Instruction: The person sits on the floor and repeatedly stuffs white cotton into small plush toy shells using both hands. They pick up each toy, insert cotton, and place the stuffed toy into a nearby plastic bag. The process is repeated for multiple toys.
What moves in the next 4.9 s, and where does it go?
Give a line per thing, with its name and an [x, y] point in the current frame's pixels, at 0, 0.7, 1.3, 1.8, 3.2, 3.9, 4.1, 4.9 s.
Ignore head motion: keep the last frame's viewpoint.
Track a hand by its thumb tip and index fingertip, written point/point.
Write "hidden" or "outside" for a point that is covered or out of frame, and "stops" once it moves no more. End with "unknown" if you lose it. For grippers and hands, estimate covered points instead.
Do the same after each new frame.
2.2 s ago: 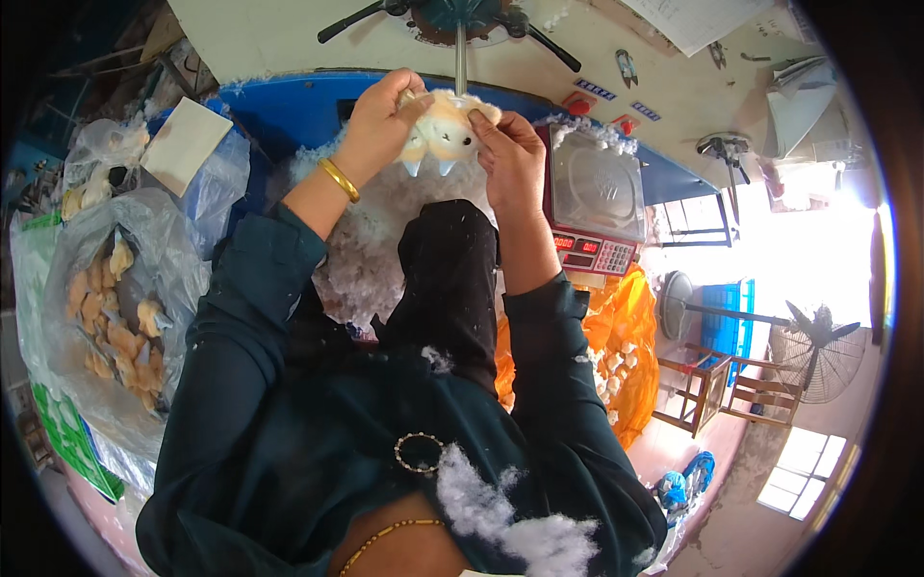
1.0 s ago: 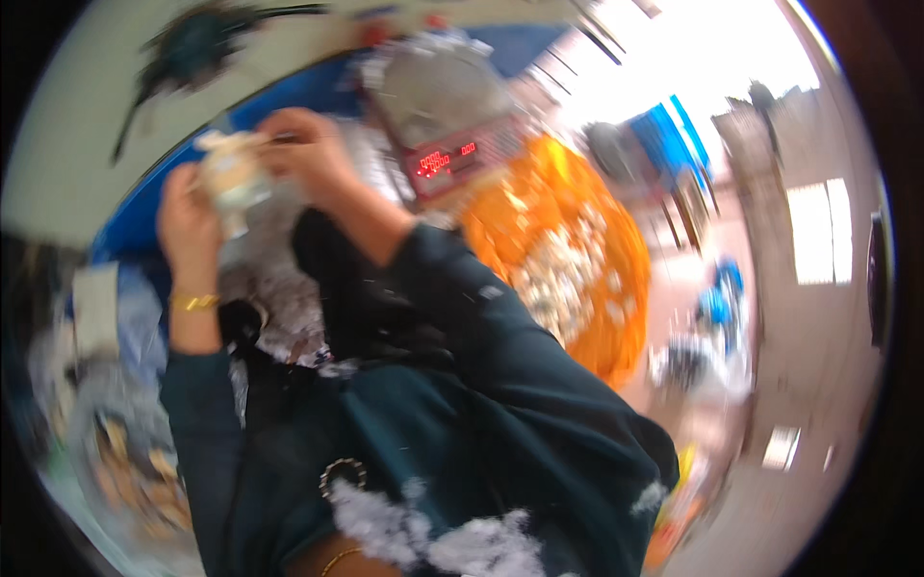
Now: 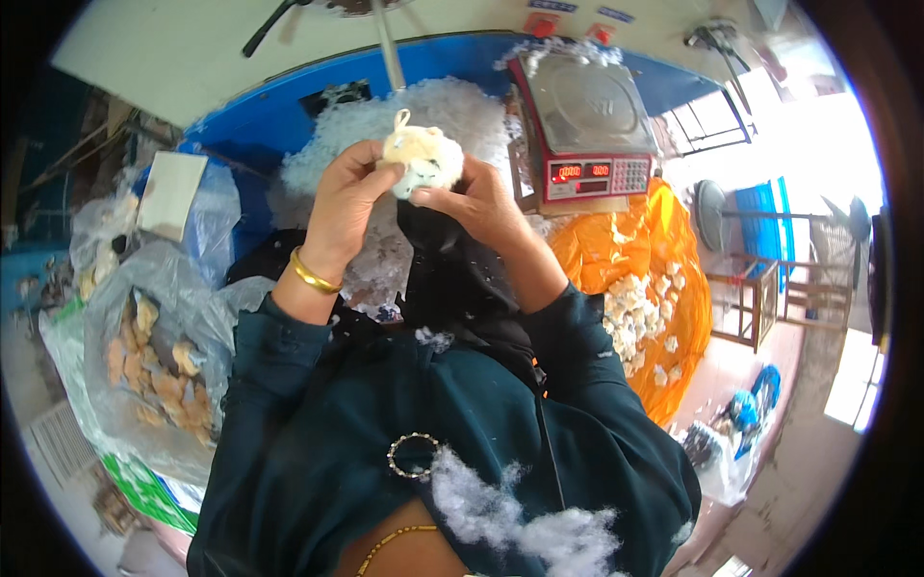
cream plush toy with blue tip: [420, 159] [370, 143] [408, 121] [395, 47] [420, 93] hidden hidden hidden
cream plush toy with blue tip: [185, 356] [185, 356] [185, 356] [185, 356] [185, 356] [180, 340] [178, 335] [392, 96]
left hand: [398, 164]/[401, 151] [332, 136]/[339, 117] [365, 107]/[370, 107] [356, 40]/[356, 36] [381, 105]/[378, 85] [191, 331]/[180, 351] [193, 330]/[186, 339] [383, 89]/[380, 99]
right hand: [414, 192]/[421, 161] [387, 178]/[403, 150] [424, 104]/[425, 112] [410, 25]/[409, 41] [454, 70]/[449, 66] [629, 206]/[630, 202] [547, 195]/[547, 184] [420, 71]/[426, 82]

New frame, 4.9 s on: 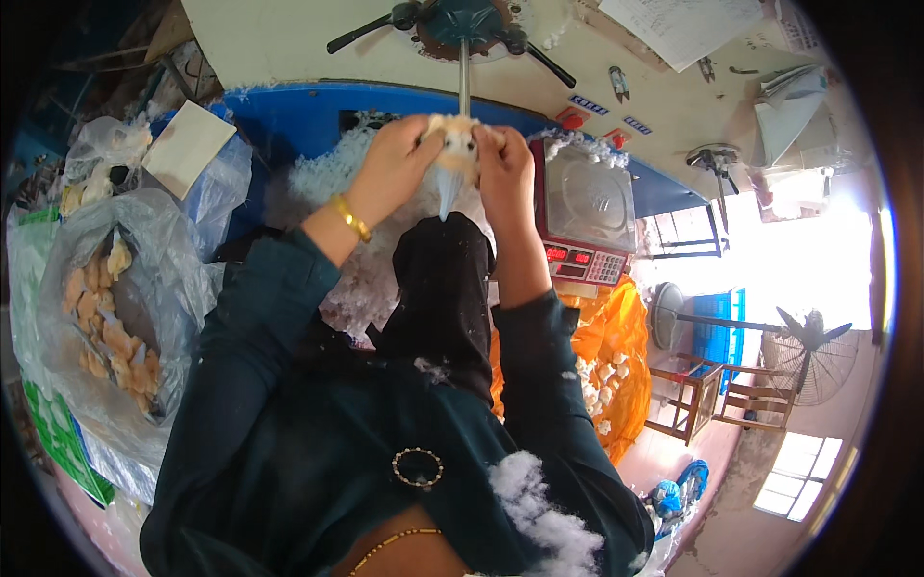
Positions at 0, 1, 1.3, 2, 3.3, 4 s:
cream plush toy with blue tip: [453, 147] [445, 136] [475, 148] [464, 171] hidden hidden
cream plush toy with blue tip: [118, 257] [118, 257] [118, 257] [118, 257] [409, 205] [450, 124]
left hand: [442, 137]/[432, 143] [435, 121]/[421, 126] [452, 147]/[433, 153] [460, 171]/[446, 175] [392, 195]/[394, 189] [442, 99]/[438, 111]
right hand: [476, 133]/[475, 143] [475, 129]/[485, 136] [498, 120]/[505, 128] [528, 148]/[528, 145] [418, 200]/[430, 204] [475, 98]/[472, 109]

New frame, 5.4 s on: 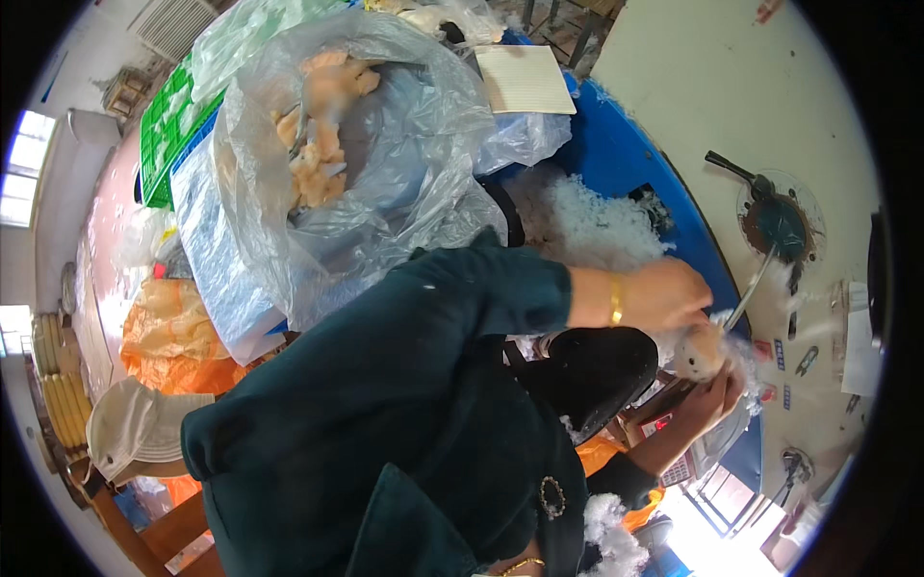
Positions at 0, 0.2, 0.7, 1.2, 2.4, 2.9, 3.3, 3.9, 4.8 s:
cream plush toy with blue tip: hidden hidden [354, 84] [533, 176] [667, 346] [724, 298] [727, 280] [717, 321] [704, 321]
cream plush toy with blue tip: hidden hidden hidden hidden [627, 343] [693, 295] [699, 275] [680, 321] [667, 320]
left hand: [695, 309]/[689, 295] [449, 169]/[432, 124] [342, 98]/[338, 89] [536, 145]/[547, 146] [670, 326]/[672, 329] [734, 272]/[723, 280] [743, 254]/[735, 264] [726, 295]/[716, 291] [707, 302]/[699, 297]
right hand: [724, 367]/[725, 367] [683, 464]/[682, 468] [686, 409]/[692, 403] [600, 269]/[611, 246] [684, 348]/[681, 351] [747, 297]/[740, 296] [751, 279]/[742, 279] [739, 314]/[733, 320] [718, 337]/[721, 343]

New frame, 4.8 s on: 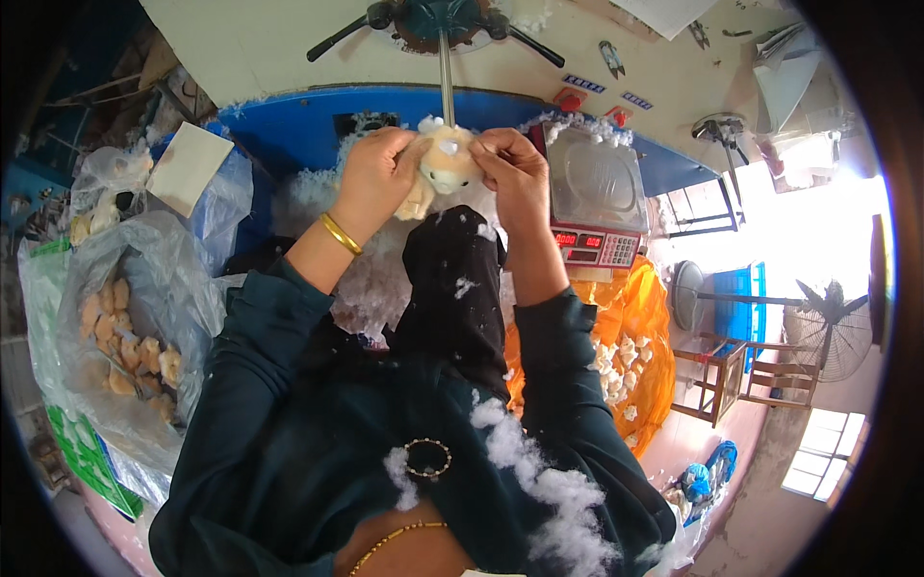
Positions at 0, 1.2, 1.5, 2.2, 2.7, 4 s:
cream plush toy with blue tip: [413, 199] [451, 129] [444, 125] [449, 85] [457, 138] hidden
left hand: [427, 145]/[419, 149] [439, 103]/[433, 129] [445, 121]/[430, 124] [426, 77]/[421, 90] [436, 122]/[426, 137] [362, 235]/[347, 242]
right hand: [476, 151]/[485, 152] [468, 108]/[460, 114] [467, 110]/[461, 121] [462, 64]/[463, 83] [479, 112]/[479, 120] [488, 245]/[502, 243]

